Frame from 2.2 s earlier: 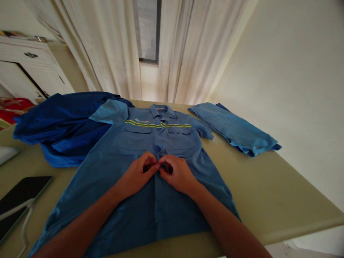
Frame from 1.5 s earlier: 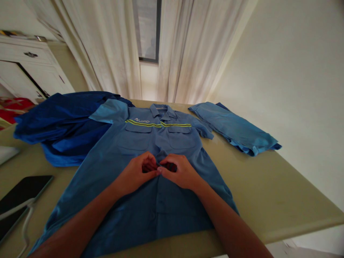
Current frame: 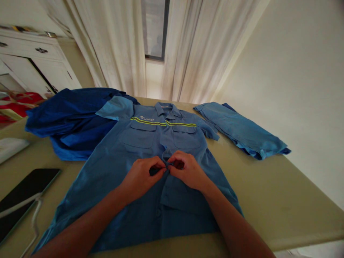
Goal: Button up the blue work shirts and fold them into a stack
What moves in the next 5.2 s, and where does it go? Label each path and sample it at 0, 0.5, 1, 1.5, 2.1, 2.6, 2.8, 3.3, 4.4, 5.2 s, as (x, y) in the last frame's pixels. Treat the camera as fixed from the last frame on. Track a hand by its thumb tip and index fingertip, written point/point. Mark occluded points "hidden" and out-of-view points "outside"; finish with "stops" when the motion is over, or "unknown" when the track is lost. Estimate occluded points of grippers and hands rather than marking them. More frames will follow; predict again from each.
left hand: (164, 170)/(165, 171) (163, 167)/(164, 167) (161, 167)/(162, 166) (164, 165)/(160, 163) stops
right hand: (169, 168)/(166, 167) (168, 163)/(166, 169) (167, 166)/(164, 165) (167, 166)/(164, 166) (167, 167)/(163, 165) (166, 168)/(163, 166) (166, 168)/(162, 167) (164, 172)/(164, 167) (161, 173)/(164, 168) (161, 173)/(162, 177)

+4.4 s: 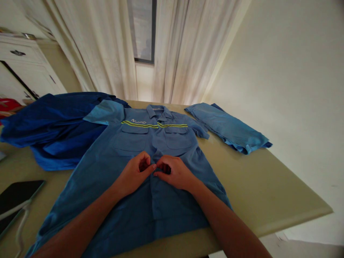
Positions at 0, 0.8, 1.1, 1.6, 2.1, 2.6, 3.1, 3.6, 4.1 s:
left hand: (156, 165)/(149, 166) (157, 164)/(150, 165) (156, 162)/(150, 163) (153, 163)/(152, 161) (150, 167)/(153, 165) (151, 161)/(157, 154) (157, 158)/(160, 155) (155, 154)/(157, 154) (154, 154)/(156, 153)
right hand: (155, 175)/(158, 170) (154, 175)/(155, 179) (153, 174)/(152, 168) (154, 175)/(154, 172) (156, 168)/(160, 161) (161, 155)/(162, 156) (165, 155)/(164, 155) (160, 153)/(160, 154) (161, 156)/(157, 155)

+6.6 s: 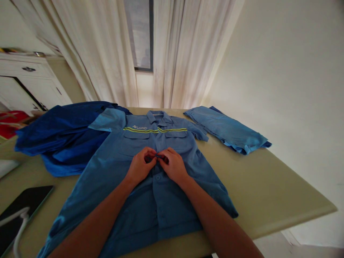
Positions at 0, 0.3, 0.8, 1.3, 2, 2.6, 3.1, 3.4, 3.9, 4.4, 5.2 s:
blue work shirt with yellow chest stripes: (157, 167) (157, 167) (157, 166) (159, 167) (161, 190) (163, 188) stops
left hand: (156, 158)/(155, 154) (157, 155)/(156, 150) (156, 154)/(154, 150) (153, 155)/(155, 150) (157, 188)/(155, 172) (160, 158)/(161, 156) (159, 157)/(160, 157) (159, 156)/(160, 156) (159, 154)/(160, 154) stops
right hand: (160, 159)/(157, 156) (160, 158)/(157, 157) (160, 159)/(158, 155) (158, 155)/(161, 148) (159, 158)/(163, 156) (164, 151)/(164, 152) stops

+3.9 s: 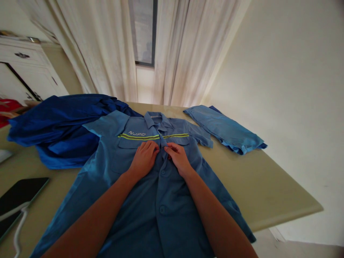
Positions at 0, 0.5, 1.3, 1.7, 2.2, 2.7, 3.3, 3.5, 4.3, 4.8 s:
left hand: (158, 151)/(158, 151) (156, 151)/(160, 150) (158, 150)/(160, 149) (156, 151)/(158, 150) (159, 150)/(158, 150) (158, 149)/(156, 145) stops
right hand: (164, 148)/(163, 147) (162, 150)/(161, 149) (163, 149)/(161, 148) (163, 149)/(158, 150) (162, 151)/(159, 150) (160, 151)/(158, 149) (161, 153)/(159, 147) (162, 153)/(159, 147) (161, 151)/(158, 150) (161, 151)/(158, 151)

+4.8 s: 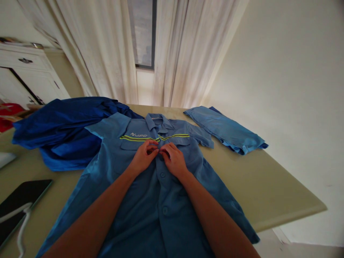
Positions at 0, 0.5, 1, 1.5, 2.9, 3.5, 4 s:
blue work shirt with yellow chest stripes: (162, 185) (162, 185) (162, 185) (163, 184) (159, 181) stops
left hand: (159, 151)/(157, 145) (159, 150)/(157, 146) (160, 149)/(155, 147) (158, 154)/(159, 145) (156, 148)/(156, 140) (157, 142)/(154, 134) (108, 138)/(101, 132)
right hand: (162, 152)/(159, 153) (161, 154)/(161, 152) (160, 154)/(162, 155) (168, 150)/(165, 146) (168, 146)/(164, 145) (165, 139)/(166, 132) (169, 134)/(168, 131)

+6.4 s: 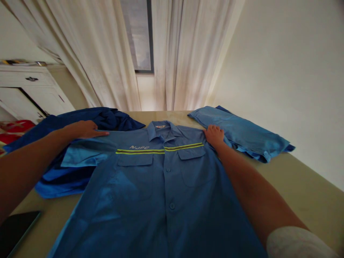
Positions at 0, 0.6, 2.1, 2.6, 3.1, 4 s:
blue work shirt with yellow chest stripes: (169, 190) (171, 199) (169, 183) (170, 190) (175, 209) (173, 185)
left hand: (109, 132)/(93, 136) (121, 212)/(126, 184) (146, 156)/(144, 146) unknown
right hand: (204, 130)/(208, 129) (224, 212)/(219, 185) (188, 153)/(190, 141) (272, 254)/(268, 230) (290, 253)/(284, 227) (174, 133)/(170, 130)

